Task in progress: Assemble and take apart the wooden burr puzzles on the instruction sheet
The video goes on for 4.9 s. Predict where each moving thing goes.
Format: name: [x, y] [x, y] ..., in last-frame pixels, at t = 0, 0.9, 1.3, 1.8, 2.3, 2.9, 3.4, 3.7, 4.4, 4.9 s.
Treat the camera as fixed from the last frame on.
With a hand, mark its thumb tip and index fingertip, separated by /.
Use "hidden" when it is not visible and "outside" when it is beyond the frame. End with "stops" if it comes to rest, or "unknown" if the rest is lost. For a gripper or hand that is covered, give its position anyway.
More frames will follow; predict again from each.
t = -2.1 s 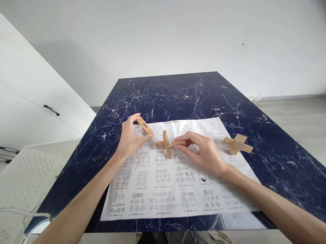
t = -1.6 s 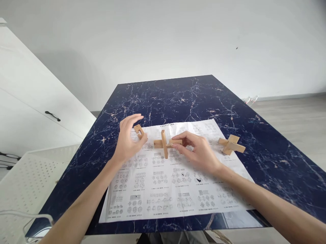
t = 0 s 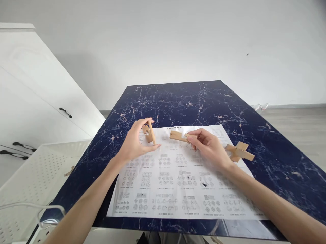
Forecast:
brown slotted wooden plank with side notch: [146, 133] [146, 133] [148, 135] [140, 141] [141, 142] [142, 143] [142, 143] [141, 142] [140, 139] [139, 138]
brown wooden plank with closed slot: [152, 133] [140, 138] [141, 138] [134, 144] [134, 145] [135, 147] [135, 147] [135, 146] [135, 144] [135, 143]
brown C-notched wooden plank: [183, 138] [180, 141] [179, 142] [180, 142] [179, 144] [157, 132] [151, 137] [151, 136] [146, 136] [146, 136]
left hand: [160, 145]/[155, 120] [151, 144]/[144, 123] [153, 142]/[146, 122] [146, 148]/[141, 129] [158, 142]/[157, 134] [154, 125]/[153, 129] [153, 126]/[152, 130] [161, 143]/[155, 128] [153, 145]/[147, 128] [152, 144]/[144, 128]
right hand: [187, 136]/[188, 138] [184, 139]/[185, 141] [184, 140]/[184, 142] [184, 141]/[184, 142] [183, 141]/[183, 141] [185, 138]/[184, 135] stops

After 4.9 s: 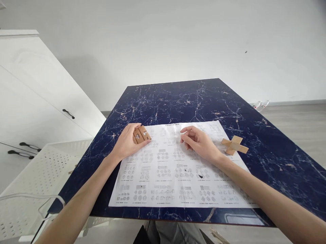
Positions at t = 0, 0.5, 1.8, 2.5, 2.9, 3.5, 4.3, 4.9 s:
pale notched wooden key bar: [235, 146] [235, 146] [180, 139] [177, 141] [177, 143] [177, 148] [179, 146] [178, 148]
pale notched wooden bar: [234, 145] [234, 145] [177, 141] [175, 142] [175, 144] [171, 148] [172, 145] [173, 148]
pale notched wooden bar: [232, 146] [232, 146] [177, 137] [175, 141] [174, 143] [172, 144] [172, 142] [171, 144]
left hand: [151, 141]/[143, 125] [151, 140]/[142, 125] [185, 154]/[179, 128] [180, 155]/[175, 132] [179, 158]/[175, 134] [178, 151]/[178, 148] [178, 149]/[179, 147] [179, 155]/[179, 146]
right hand: [181, 135]/[182, 135] [188, 144]/[187, 143] [184, 143]/[184, 141] [181, 142]/[183, 145] [181, 144]/[181, 145] [183, 150]/[178, 146] stops

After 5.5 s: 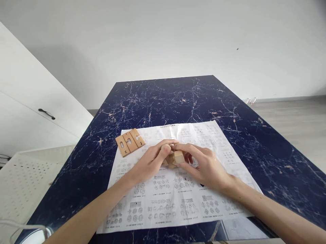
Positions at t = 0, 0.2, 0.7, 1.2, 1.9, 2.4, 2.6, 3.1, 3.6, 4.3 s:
pale notched wooden key bar: [178, 157] [183, 153] [189, 142] [145, 138] stops
pale notched wooden bar: [171, 159] [173, 161] [170, 161] [161, 165] [159, 150] [166, 147] [161, 136] [149, 141] stops
pale notched wooden bar: [167, 161] [169, 163] [169, 160] [167, 160] [156, 152] [173, 163] [176, 169] [142, 135] [161, 132] [153, 138]
left hand: [172, 146]/[181, 146] [172, 145]/[183, 147] [169, 142]/[172, 151] [157, 141]/[162, 156] [155, 137]/[156, 142] [180, 164]/[173, 164] [183, 174]/[180, 169] [143, 130]/[149, 134] [143, 129]/[143, 124] [144, 130]/[144, 129]
right hand: [178, 161]/[171, 150] [180, 156]/[175, 147] [187, 144]/[186, 144] [140, 135]/[153, 139] [158, 140]/[170, 147] [159, 137]/[172, 146] [163, 127]/[173, 136] [152, 124]/[161, 132] [158, 137]/[169, 143] [198, 169]/[198, 173]

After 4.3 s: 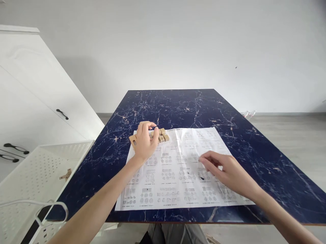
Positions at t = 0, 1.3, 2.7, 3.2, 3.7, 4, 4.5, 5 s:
brown slotted wooden plank with side notch: hidden [141, 143] [178, 181] [179, 187] [177, 187] stops
brown wooden plank with closed slot: [133, 141] [136, 146] [172, 183] [169, 187] [167, 185] [165, 186] [159, 180] [161, 169]
brown C-notched wooden plank: hidden [147, 138] [183, 170] [186, 177] [186, 178] [186, 178] [185, 175] [183, 171]
left hand: [157, 128]/[157, 127] [150, 147]/[139, 130] [190, 189]/[180, 155] [188, 201]/[176, 157] [176, 194]/[168, 161] [174, 193]/[168, 162] [159, 182]/[159, 166] [162, 169]/[159, 171]
right hand: [200, 160]/[200, 166] [226, 180]/[221, 183] [225, 179]/[222, 181] [224, 178]/[220, 180] [222, 177]/[219, 180] [219, 178]/[217, 181] [187, 181]/[191, 177] [183, 177]/[188, 179]

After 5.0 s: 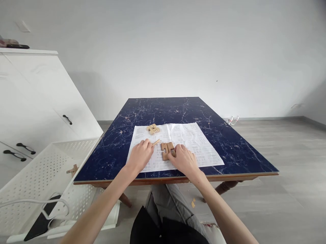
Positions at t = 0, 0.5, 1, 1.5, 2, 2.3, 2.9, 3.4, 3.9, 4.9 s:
brown C-notched wooden plank: [171, 148] [174, 144] [160, 147] [162, 147] [160, 146] [156, 146] [158, 148] [159, 145] [159, 146] [153, 152]
left hand: [156, 146]/[154, 150] [152, 142]/[156, 144] [154, 145]/[154, 142] [154, 146]/[154, 141] [153, 147]/[154, 141] [150, 146]/[151, 139] [153, 148]/[155, 140] [155, 149]/[157, 142] [155, 149]/[157, 142] [147, 140]/[154, 144]
right hand: [171, 153]/[174, 154] [174, 147]/[176, 149] [162, 148]/[164, 150] [162, 149]/[163, 150] [160, 148]/[161, 148] [159, 150]/[158, 157] [160, 150]/[159, 156] [159, 149]/[158, 156] [159, 149]/[158, 156] [164, 153]/[165, 153]

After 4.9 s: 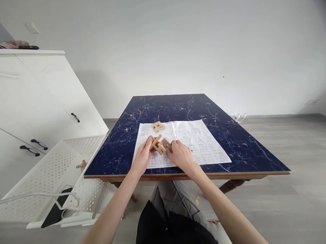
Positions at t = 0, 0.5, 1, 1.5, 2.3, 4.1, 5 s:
brown slotted wooden plank with side notch: [166, 144] [172, 137] [163, 138] [160, 142] [158, 146] hidden [211, 121]
brown wooden plank with closed slot: [155, 142] [157, 143] [157, 145] [154, 147] [155, 153] hidden [208, 121]
brown C-notched wooden plank: [158, 148] [159, 150] [159, 152] [156, 156] [157, 158] hidden [212, 123]
left hand: [152, 137]/[159, 141] [154, 138]/[161, 139] [155, 138]/[160, 141] [154, 138]/[159, 143] [156, 140]/[158, 148] [158, 135]/[155, 131] [166, 129]/[162, 120]
right hand: [168, 149]/[170, 150] [178, 137]/[174, 143] [171, 140]/[165, 135] [167, 143]/[162, 139] [164, 144]/[165, 146] unknown

